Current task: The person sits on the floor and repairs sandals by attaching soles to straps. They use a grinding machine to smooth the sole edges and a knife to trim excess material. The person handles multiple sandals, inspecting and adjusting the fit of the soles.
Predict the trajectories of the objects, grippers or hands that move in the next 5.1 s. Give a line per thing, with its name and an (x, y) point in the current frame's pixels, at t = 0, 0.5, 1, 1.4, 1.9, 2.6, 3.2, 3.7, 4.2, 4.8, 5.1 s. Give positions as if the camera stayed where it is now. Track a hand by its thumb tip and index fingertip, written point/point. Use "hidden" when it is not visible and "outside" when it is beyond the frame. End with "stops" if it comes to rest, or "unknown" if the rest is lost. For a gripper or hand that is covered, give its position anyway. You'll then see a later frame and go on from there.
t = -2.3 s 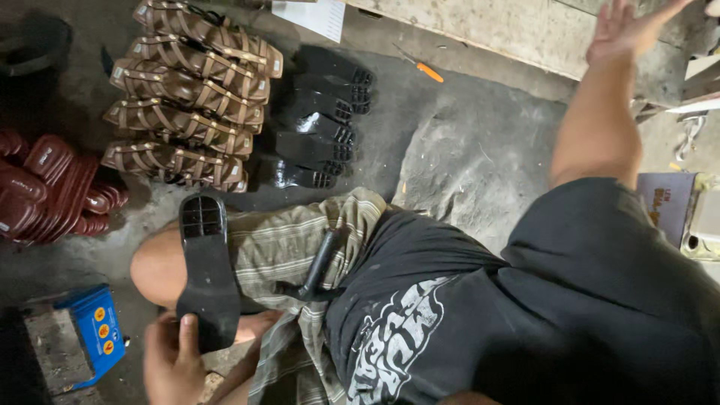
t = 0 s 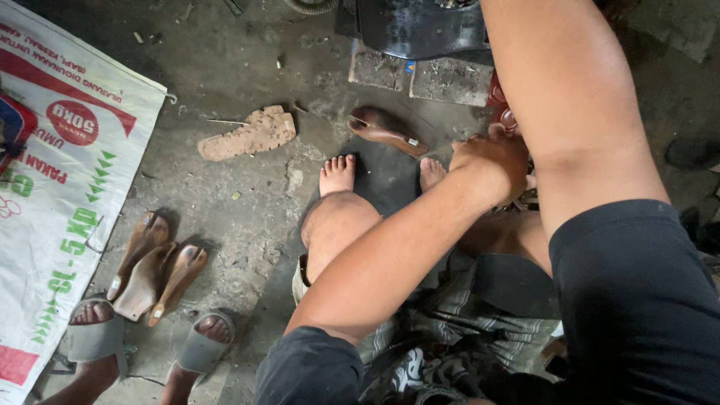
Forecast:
black rubber sole: (518, 286) (518, 286) (518, 286) (521, 322) outside outside outside outside outside (512, 383) (509, 386)
tan strappy sandal: hidden hidden hidden (568, 303) (469, 402) outside outside outside outside (514, 375) (500, 370)
left hand: (534, 183)/(513, 132) (527, 183)/(515, 130) (551, 99)/(527, 25) (582, 280)/(602, 219) (464, 363)/(469, 322) outside/(498, 381) outside/(507, 404) outside outside/(490, 400) outside/(441, 375) outside/(483, 391)

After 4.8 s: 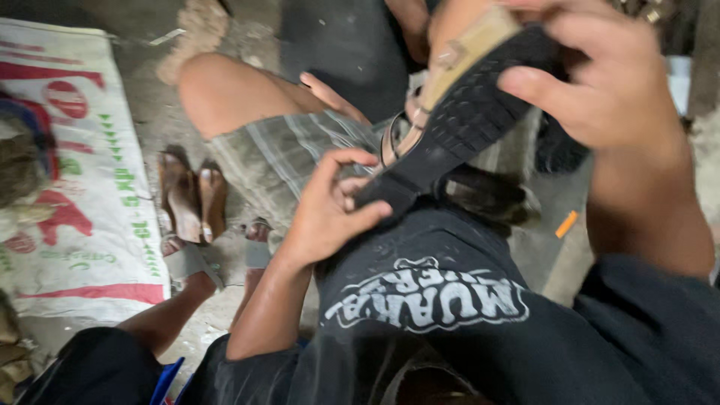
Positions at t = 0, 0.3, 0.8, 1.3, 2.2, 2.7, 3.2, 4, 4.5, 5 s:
black rubber sole: (450, 129) (435, 140) (430, 147) (417, 149) (409, 151) (399, 130) (394, 131) (396, 135) (356, 106) (340, 109)
tan strappy sandal: (428, 107) (416, 113) (422, 120) (420, 102) (398, 132) (396, 113) (390, 115) (390, 118) (364, 129) (356, 128)
left hand: (383, 206)/(365, 153) (437, 188)/(417, 152) (438, 168)/(409, 154) (427, 112)/(415, 104) (402, 109)/(395, 63) (367, 85)/(360, 45) (360, 80)/(353, 44) (357, 75)/(353, 74) (256, 120)/(239, 105) (409, 121)/(402, 100)
right hand: (506, 86)/(516, 49) (477, 93)/(481, 64) (481, 84)/(495, 60) (472, 71)/(486, 44) (441, 86)/(447, 77) (439, 83)/(441, 66) (427, 75)/(426, 60) (417, 60)/(408, 57) (437, 115)/(440, 77) (426, 116)/(429, 78)

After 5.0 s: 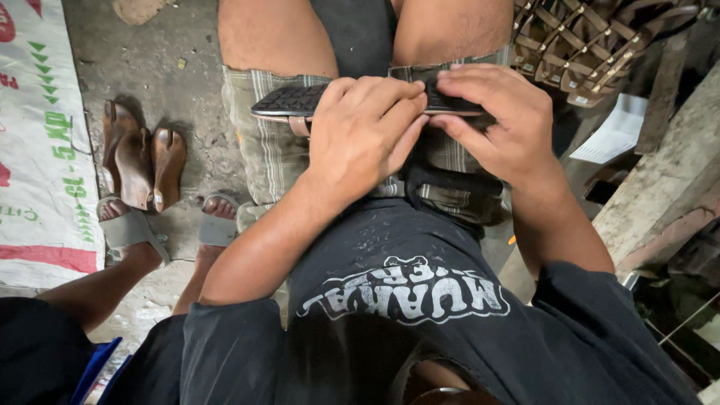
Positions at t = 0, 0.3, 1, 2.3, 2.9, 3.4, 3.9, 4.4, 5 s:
black rubber sole: (366, 99) (387, 102) (414, 91) (496, 127) (426, 112) (445, 113) (447, 120) (450, 118) (411, 98)
tan strappy sandal: (366, 118) (385, 118) (411, 107) (476, 162) (412, 138) (437, 152) (444, 159) (444, 154) (406, 140)
left hand: (421, 121)/(420, 100) (428, 125)/(423, 108) (429, 116)/(420, 96) (450, 212)/(427, 154) (423, 152)/(394, 107) (419, 171)/(412, 149) (397, 209)/(417, 154) (414, 191)/(407, 149) (389, 135)/(404, 97)
right hand: (435, 119)/(448, 83) (455, 127)/(463, 92) (480, 117)/(476, 83) (476, 214)/(483, 154) (429, 132)/(433, 111) (431, 167)/(442, 153) (423, 174)/(446, 151) (428, 168)/(447, 138) (413, 114)/(422, 100)

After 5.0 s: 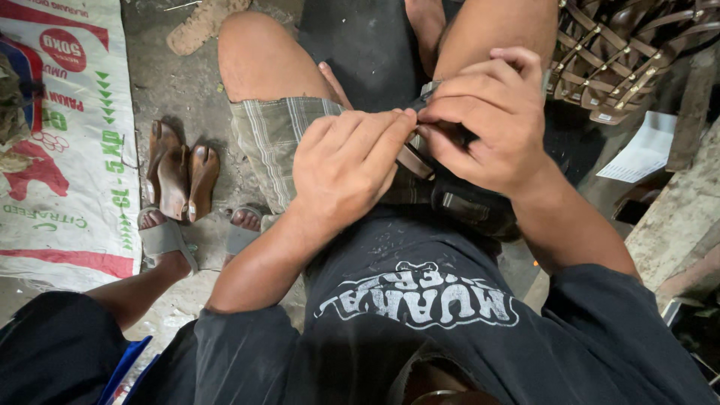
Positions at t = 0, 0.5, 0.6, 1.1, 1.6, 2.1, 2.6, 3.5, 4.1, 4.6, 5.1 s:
black rubber sole: (419, 110) (422, 99) (419, 92) hidden hidden hidden hidden (356, 139) (364, 176) (370, 185) (370, 180)
tan strappy sandal: (414, 149) (422, 131) (419, 127) (372, 107) (380, 130) (344, 95) outside (341, 144) (355, 182) stops
black-handled hammer: (472, 200) (472, 200) (472, 200) (472, 200) (472, 200) (472, 200) (472, 200) (460, 189) (491, 190) (418, 226) (410, 202)
left hand: (398, 144)/(410, 108) (377, 142)/(395, 102) (372, 135)/(383, 98) (318, 115)/(336, 66) (356, 109)/(364, 93) (264, 36)/outside outside (323, 89)/(303, 32) (377, 228)/(358, 112) (376, 240)/(353, 131) (370, 234)/(354, 130)
right hand: (422, 125)/(430, 112) (449, 99)/(459, 83) (450, 101)/(467, 71) (419, 157)/(414, 136) (416, 156)/(431, 155) (443, 146)/(430, 119) outside (438, 192)/(426, 159) (471, 184)/(472, 150) (408, 241)/(405, 228) (407, 230)/(402, 217)

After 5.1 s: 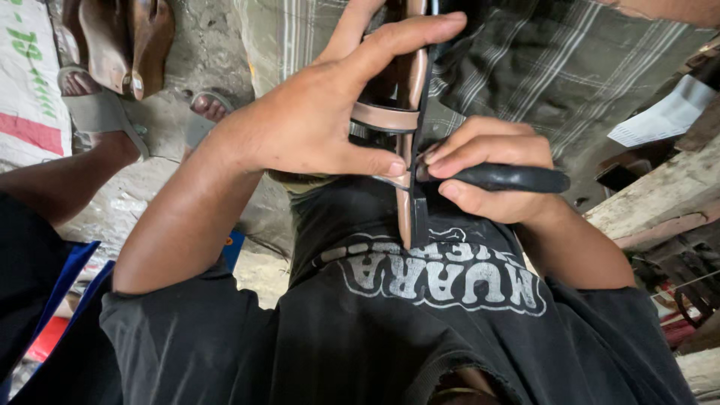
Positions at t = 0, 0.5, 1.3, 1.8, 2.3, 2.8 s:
black rubber sole: (426, 118) (428, 109) (430, 101) (438, 94) stops
tan strappy sandal: (403, 121) (403, 115) (405, 109) (406, 99) (407, 104) (402, 106)
black-handled hammer: (497, 178) (503, 150) (520, 128) (530, 132) (541, 144) (577, 91)
left hand: (400, 184)/(433, 35) (404, 153)/(442, 25) (415, 129)/outside (402, 136)/outside (413, 124)/outside (425, 92)/outside
right hand: (444, 186)/(441, 169) (441, 163)/(439, 146) (446, 141)/(445, 122) (460, 138)/(460, 116) (461, 142)/(463, 121) (488, 106)/(485, 75)

